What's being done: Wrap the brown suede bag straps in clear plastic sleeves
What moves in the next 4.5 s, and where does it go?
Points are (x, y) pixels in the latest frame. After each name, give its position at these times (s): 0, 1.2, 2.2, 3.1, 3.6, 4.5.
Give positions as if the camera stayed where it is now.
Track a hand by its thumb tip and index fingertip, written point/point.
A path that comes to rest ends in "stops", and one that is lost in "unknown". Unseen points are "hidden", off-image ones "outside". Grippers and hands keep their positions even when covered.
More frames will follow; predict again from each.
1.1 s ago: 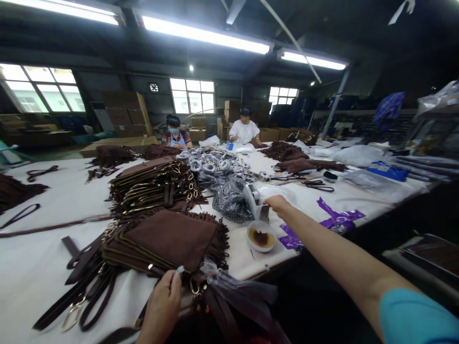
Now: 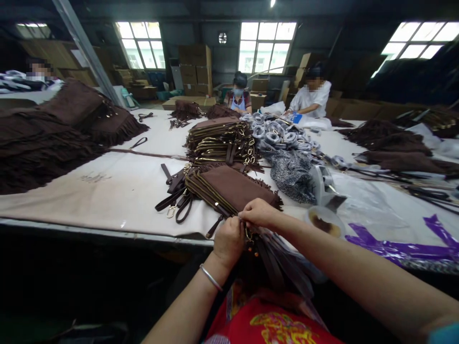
right hand: (240, 217)/(245, 224) (246, 224)/(249, 215) (249, 227)/(239, 217) (249, 214)/(247, 212) (249, 234)/(244, 232) (278, 207)/(274, 214)

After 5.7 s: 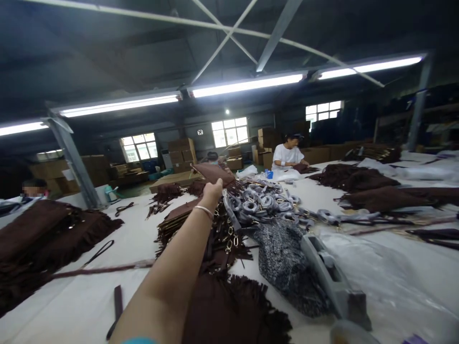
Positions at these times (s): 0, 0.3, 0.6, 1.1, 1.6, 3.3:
brown suede fringed pouch: (203, 211) (199, 195) (199, 195) (199, 195) (199, 195) hidden
brown suede fringed pouch: (229, 313) (229, 313) outside outside (219, 337) (226, 334)

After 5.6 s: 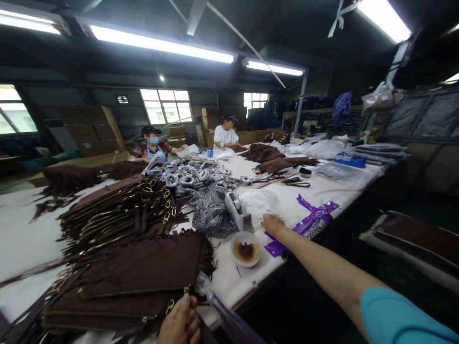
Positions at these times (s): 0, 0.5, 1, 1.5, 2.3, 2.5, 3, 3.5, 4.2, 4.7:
brown suede fringed pouch: (146, 268) (143, 275) (140, 286) (147, 281) (144, 282) (144, 284) (145, 283) (147, 283) (149, 281) (152, 280)
small clear plastic sleeve: (265, 213) (257, 232) (202, 343) (205, 330) outside (200, 338) (197, 335) outside (182, 334) (189, 332)
left hand: (188, 295)/(195, 304) (196, 299)/(195, 310) (191, 316)/(185, 319) (182, 316)/(191, 325) (190, 311)/(192, 324) (184, 315)/(195, 323) (187, 322)/(195, 330) (181, 332)/(186, 342) (168, 331)/(176, 333) (185, 310)/(186, 322)
right hand: (263, 222)/(265, 222) (258, 234)/(261, 241) outside (206, 322)/(211, 331) (203, 333)/(207, 339) (193, 316)/(200, 321) (191, 312)/(199, 323) (190, 317)/(198, 330) (183, 313)/(190, 327) (189, 305)/(193, 320)

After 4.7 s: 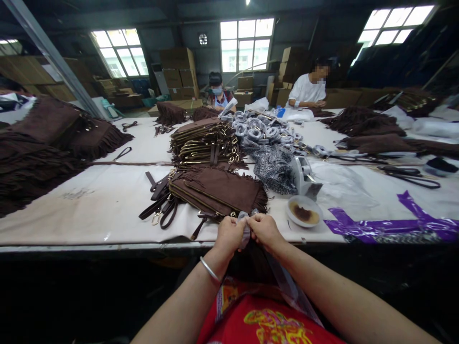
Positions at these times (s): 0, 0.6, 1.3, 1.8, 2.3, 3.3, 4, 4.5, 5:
small clear plastic sleeve: (245, 231) (239, 222) (234, 217) (233, 230) (233, 224) (223, 245) (218, 245) (231, 242) (244, 234)
left hand: (245, 219)/(243, 225) (243, 223)/(242, 224) (237, 220)/(237, 222) (239, 219)/(243, 223) (239, 231)/(238, 224) (226, 249)/(229, 247) (221, 250)/(226, 246) (240, 225)/(240, 237) (246, 220)/(247, 230)
right hand: (247, 217)/(248, 227) (241, 212)/(244, 213) (246, 216)/(242, 212) (242, 217)/(242, 220) (238, 218)/(240, 223) (240, 220)/(236, 220) (241, 223)/(237, 221) (243, 224)/(236, 224) (247, 218)/(245, 221)

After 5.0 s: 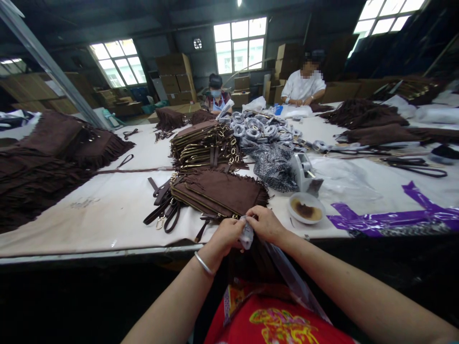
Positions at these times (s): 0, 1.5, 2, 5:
small clear plastic sleeve: (246, 234) (239, 223) stops
left hand: (247, 219)/(249, 229) (241, 222)/(239, 230) (242, 222)/(242, 233) (242, 223)/(242, 234)
right hand: (249, 218)/(246, 220) (244, 213)/(246, 217) (244, 221)/(243, 225) (324, 190)/(322, 194)

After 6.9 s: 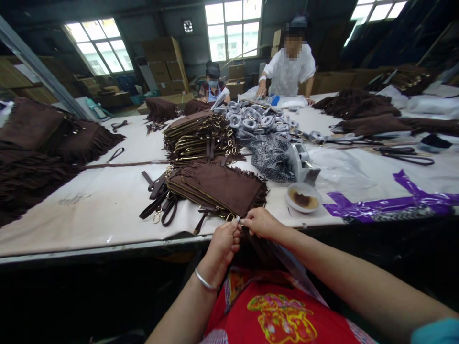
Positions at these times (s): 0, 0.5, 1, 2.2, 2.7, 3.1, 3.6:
brown suede fringed pouch: (224, 187) (225, 187) (226, 187) (220, 191) (191, 69) (196, 103) (196, 103)
left hand: (239, 218)/(238, 228) (235, 224)/(240, 233) (234, 223)/(239, 235) (225, 185)/(223, 184) (222, 39)/(222, 43) (223, 160)/(222, 163) (228, 230)/(233, 228)
right hand: (244, 223)/(246, 229) (238, 218)/(239, 229) (235, 216)/(234, 221) unknown

